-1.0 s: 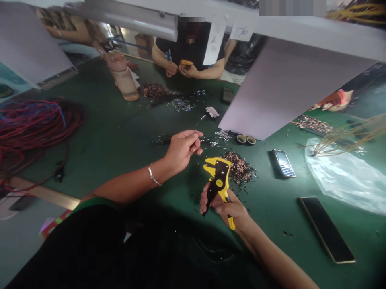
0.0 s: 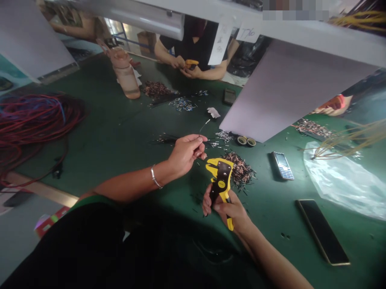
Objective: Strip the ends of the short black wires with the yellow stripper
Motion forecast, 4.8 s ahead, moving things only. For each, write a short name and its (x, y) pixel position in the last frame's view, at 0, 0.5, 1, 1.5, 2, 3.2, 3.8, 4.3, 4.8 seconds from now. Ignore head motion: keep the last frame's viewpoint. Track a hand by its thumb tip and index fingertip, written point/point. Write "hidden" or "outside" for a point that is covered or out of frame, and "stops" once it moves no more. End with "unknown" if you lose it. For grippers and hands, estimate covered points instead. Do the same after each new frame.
yellow and black wire stripper: (221, 185) (221, 184) (220, 187) (217, 187) (214, 183) (220, 182) (216, 182) (225, 183) (269, 180)
short black wire: (200, 136) (201, 138) (202, 140) (202, 140) (202, 140) (208, 140) (214, 150) (210, 141) (201, 131)
left hand: (203, 138)/(206, 140) (204, 142)/(207, 143) (204, 144)/(207, 145) (205, 145)/(208, 146) (206, 144)/(208, 146) (208, 145)/(209, 148) (215, 152)/(217, 156) (212, 148)/(213, 150) (203, 133)/(204, 135)
right hand: (214, 209)/(210, 192) (212, 205)/(212, 196) (209, 201)/(212, 198) (207, 200)/(210, 196) (209, 202)/(211, 195) (217, 201)/(214, 190) (219, 196)/(220, 189) (223, 205)/(219, 193) (258, 201)/(258, 188)

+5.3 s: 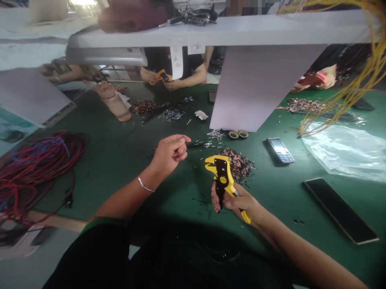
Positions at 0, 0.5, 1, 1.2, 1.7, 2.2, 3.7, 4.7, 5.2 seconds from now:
yellow and black wire stripper: (223, 180) (216, 180) (211, 182) (212, 183) (213, 184) (215, 186) (205, 199) (213, 190) (215, 192)
short black wire: (183, 136) (184, 138) (187, 141) (186, 142) (187, 143) (189, 144) (195, 150) (197, 149) (200, 150)
left hand: (187, 139)/(189, 141) (187, 142)/(189, 142) (188, 146)/(191, 145) (189, 146)/(191, 146) (190, 147)/(193, 147) (192, 148)/(194, 148) (199, 152)/(199, 157) stops
right hand: (226, 207)/(215, 191) (215, 207)/(204, 188) (210, 209)/(199, 191) (207, 202)/(201, 193) (207, 200)/(202, 194) (205, 200)/(207, 197) (212, 210)/(212, 207) (213, 207)/(212, 202) (213, 207)/(212, 205)

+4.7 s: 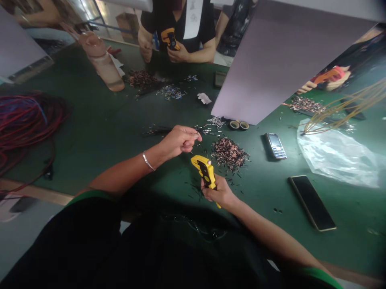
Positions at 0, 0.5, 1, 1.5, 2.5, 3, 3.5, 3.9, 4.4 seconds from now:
yellow and black wire stripper: (207, 177) (209, 179) (216, 179) (211, 177) (212, 180) (212, 178) (219, 176) (228, 172) (229, 168)
short black wire: (198, 134) (201, 135) (191, 122) (193, 127) (197, 133) (198, 132) (190, 124) (194, 126) (194, 128)
left hand: (200, 138)/(201, 141) (199, 137)/(200, 141) (193, 127)/(194, 131) (196, 131)/(197, 135) (200, 137)/(201, 140) (196, 132)/(196, 135) (195, 129)/(196, 132) (197, 131)/(198, 135) (198, 131)/(200, 134)
right hand: (205, 193)/(205, 188) (206, 193)/(204, 191) (209, 196)/(208, 189) (206, 197)/(200, 185) (204, 195)/(206, 190) (206, 193)/(207, 192) (211, 190)/(211, 183) (218, 188)/(216, 177) (221, 184)/(217, 173)

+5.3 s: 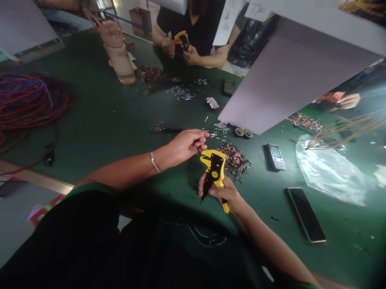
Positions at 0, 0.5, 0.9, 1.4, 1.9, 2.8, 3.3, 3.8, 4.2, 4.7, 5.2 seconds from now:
yellow and black wire stripper: (215, 174) (215, 175) (215, 176) (216, 176) (216, 175) (220, 173) (254, 170) (216, 182) (198, 190) stops
short black wire: (202, 132) (202, 131) (201, 132) (202, 134) (203, 132) (206, 137) (206, 133) (205, 124) (209, 128) (214, 140) (213, 148)
left hand: (205, 135)/(209, 135) (206, 135)/(208, 135) (205, 136)/(208, 136) (205, 137)/(208, 136) (205, 138)/(208, 136) (208, 144)/(210, 143) (208, 138)/(209, 138) (208, 128)/(210, 132) (210, 132)/(213, 136) (215, 141)/(219, 146) (215, 145)/(221, 149)
right hand: (209, 193)/(203, 180) (206, 191)/(203, 183) (205, 189)/(205, 184) (207, 188)/(209, 183) (207, 187)/(209, 181) (215, 192)/(215, 184) (243, 186)/(243, 177) (216, 198)/(213, 191) (204, 197)/(205, 189) (208, 170)/(203, 168) (203, 165)/(201, 166)

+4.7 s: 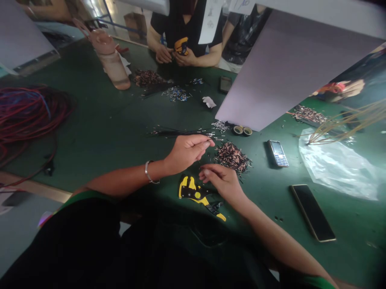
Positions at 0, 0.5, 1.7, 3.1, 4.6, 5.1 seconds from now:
short black wire: (208, 142) (208, 150) (212, 154) (207, 140) (203, 129) (201, 125)
left hand: (209, 143)/(214, 147) (209, 147)/(216, 150) (218, 157)/(222, 161) (213, 144)/(215, 147) (210, 135)/(212, 139) (207, 131)/(209, 134)
right hand: (204, 172)/(200, 171) (198, 167)/(197, 169) (210, 169)/(214, 176) (209, 167)/(207, 171) (209, 209)/(206, 193) (212, 205)/(207, 185)

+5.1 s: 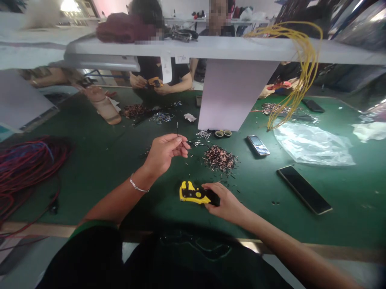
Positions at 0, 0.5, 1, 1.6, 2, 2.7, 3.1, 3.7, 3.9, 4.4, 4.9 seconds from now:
yellow and black wire stripper: (198, 194) (224, 165) (217, 164) (221, 164) (220, 166) (220, 166) (220, 167) (220, 169) stops
short black wire: (178, 136) (174, 134) (181, 141) (187, 148) (195, 158) (198, 161) stops
left hand: (184, 139)/(186, 141) (181, 137)/(184, 136) (188, 145)/(191, 145) (195, 153)/(197, 154) (202, 164)/(204, 164) (204, 168)/(205, 169) stops
right hand: (209, 203)/(201, 186) (222, 184)/(214, 167) (215, 180)/(210, 162) (216, 183)/(210, 164) (216, 184)/(209, 168) (216, 184)/(209, 174) (216, 182)/(211, 175) (216, 183)/(212, 177) (217, 183)/(213, 180) (218, 185)/(215, 183) (217, 185)/(215, 180)

